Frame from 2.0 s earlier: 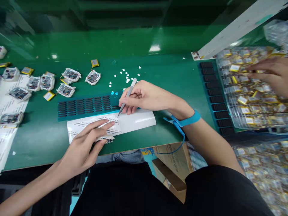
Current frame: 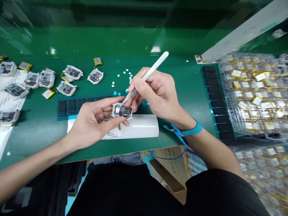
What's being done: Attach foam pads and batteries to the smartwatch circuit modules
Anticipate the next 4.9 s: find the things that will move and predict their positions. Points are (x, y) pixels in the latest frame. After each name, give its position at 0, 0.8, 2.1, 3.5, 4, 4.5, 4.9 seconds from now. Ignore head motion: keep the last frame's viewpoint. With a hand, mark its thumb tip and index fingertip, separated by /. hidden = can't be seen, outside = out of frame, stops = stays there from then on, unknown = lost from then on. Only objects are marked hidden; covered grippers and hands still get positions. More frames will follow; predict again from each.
metal tweezers: (145, 78) (138, 87) (130, 83) (129, 131) (126, 128) (122, 130) (131, 130)
white smartwatch module with battery: (122, 111) (100, 93) (16, 40) (86, 93) (88, 96) stops
black foam strip: hidden hidden (111, 76) (96, 103) (97, 103) (96, 103) (95, 105)
left hand: (144, 117)/(147, 96) (116, 94)/(124, 84) (90, 78)/(84, 78) (115, 93)/(110, 95) (116, 95)/(103, 103) (116, 96)/(101, 104) (117, 97)/(106, 104)
right hand: (150, 77)/(150, 90) (148, 94)/(148, 100) (150, 92)/(140, 87) (139, 124)/(130, 120) (135, 122)/(129, 117) (134, 128)/(127, 119) (137, 120)/(131, 117)

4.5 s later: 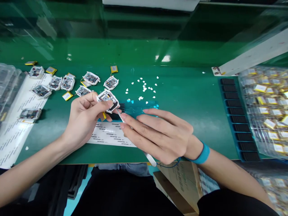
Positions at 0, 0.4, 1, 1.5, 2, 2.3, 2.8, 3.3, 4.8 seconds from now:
metal tweezers: (135, 136) (145, 137) (151, 133) (151, 134) (150, 135) (161, 138) (155, 148) (152, 145) (142, 128)
white smartwatch module with battery: (108, 101) (108, 102) (108, 105) (110, 108) (111, 109) (113, 111) (114, 112) (114, 113) (79, 53)
black foam strip: (113, 107) (113, 109) (111, 113) (112, 115) (113, 117) (116, 118) (116, 120) (116, 120) hidden
left hand: (131, 102)/(118, 109) (132, 103)/(122, 109) (134, 105)/(124, 109) (135, 107)/(124, 112) (137, 108)/(124, 112) (138, 110)/(127, 114) (140, 112)/(128, 115) (139, 113)/(128, 115) (119, 65)/(106, 50)
right hand: (147, 135)/(142, 125) (151, 128)/(146, 124) (153, 125)/(148, 120) (152, 129)/(147, 124) (152, 128)/(146, 124) (159, 128)/(153, 128) (155, 136)/(151, 132) (153, 131)/(151, 131) (150, 124)/(148, 116)

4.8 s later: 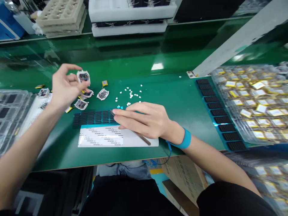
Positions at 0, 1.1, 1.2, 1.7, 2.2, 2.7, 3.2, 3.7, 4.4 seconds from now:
metal tweezers: (131, 128) (128, 130) (128, 131) (142, 123) (128, 126) (127, 132) (131, 117) (132, 122) (131, 109)
white smartwatch module with battery: (83, 77) (72, 76) stops
white smartwatch module with battery: (103, 94) (110, 93) (111, 94) (102, 99) (116, 116) (117, 118) (115, 117) (116, 121) (115, 120)
left hand: (113, 82)/(103, 72) (131, 93)/(129, 88) (130, 94)/(129, 88) (127, 94)/(125, 87) (134, 115)/(137, 110) (136, 115)/(134, 113) (134, 117)/(130, 115) (133, 118)/(136, 115) (133, 115)/(134, 114)
right hand: (138, 125)/(136, 118) (137, 124)/(134, 120) (137, 124)/(135, 120) (149, 115)/(143, 116) (145, 117)/(141, 120) (145, 116)/(140, 119) (140, 118)/(138, 117) (146, 111)/(136, 114) (151, 105)/(139, 101)

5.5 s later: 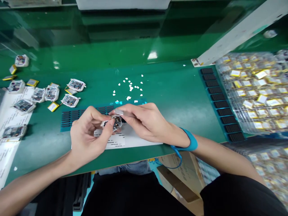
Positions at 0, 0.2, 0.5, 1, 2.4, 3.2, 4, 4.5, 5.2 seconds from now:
metal tweezers: (123, 113) (123, 113) (122, 113) (139, 101) (138, 101) (136, 101) (136, 100) (166, 79) (132, 111)
white smartwatch module with battery: (113, 123) (114, 124) (114, 127) (112, 123) (121, 129) (121, 128) (120, 128) (116, 117) (116, 128)
left hand: (133, 120)/(127, 122) (134, 122)/(129, 123) (135, 126)/(130, 123) (137, 116)/(127, 116) (143, 134)/(147, 125) (143, 134)/(146, 124) (142, 129)/(146, 120) (133, 114)/(138, 104) (129, 124)/(138, 124)
right hand: (140, 115)/(132, 111) (136, 117)/(135, 118) (134, 119)/(139, 117) (145, 98)/(148, 118) (143, 101)/(142, 115) (143, 99)/(143, 112) (142, 99)/(142, 112) (162, 82)/(156, 100) (143, 117)/(145, 117)

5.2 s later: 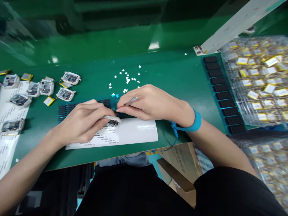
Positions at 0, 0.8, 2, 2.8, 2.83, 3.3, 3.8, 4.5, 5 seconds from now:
metal tweezers: (128, 104) hidden hidden (135, 123) (134, 124) (130, 134) (129, 137) (142, 128) (135, 123)
white smartwatch module with battery: (112, 121) (95, 120) (117, 122) (77, 92) (78, 93) (82, 100) (82, 104) (75, 96) (72, 90)
black foam strip: hidden hidden hidden (98, 105) (98, 105) (98, 111) (100, 114) (97, 108) (93, 101)
left hand: (126, 117)/(135, 118) (116, 108)/(126, 115) (132, 120)/(137, 119) (117, 93)/(109, 99) (117, 95)/(108, 100) (117, 99)/(104, 105) (122, 102)/(107, 110) (118, 98)/(112, 101) (119, 93)/(112, 95)

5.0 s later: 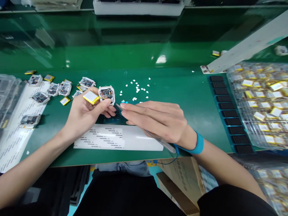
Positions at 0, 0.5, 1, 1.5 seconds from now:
metal tweezers: (145, 128) (135, 128) (138, 123) (134, 127)
white smartwatch module with battery: (107, 95) (75, 62) (70, 60) (70, 60)
white smartwatch module with battery: (87, 83) (87, 83) (81, 76) (116, 113)
left hand: (133, 99)/(126, 99) (103, 62)/(99, 60) (111, 80)/(111, 75) (141, 107)/(145, 104)
right hand: (148, 120)/(142, 114) (143, 119)/(139, 115) (147, 117)/(140, 114) (142, 115)/(142, 104)

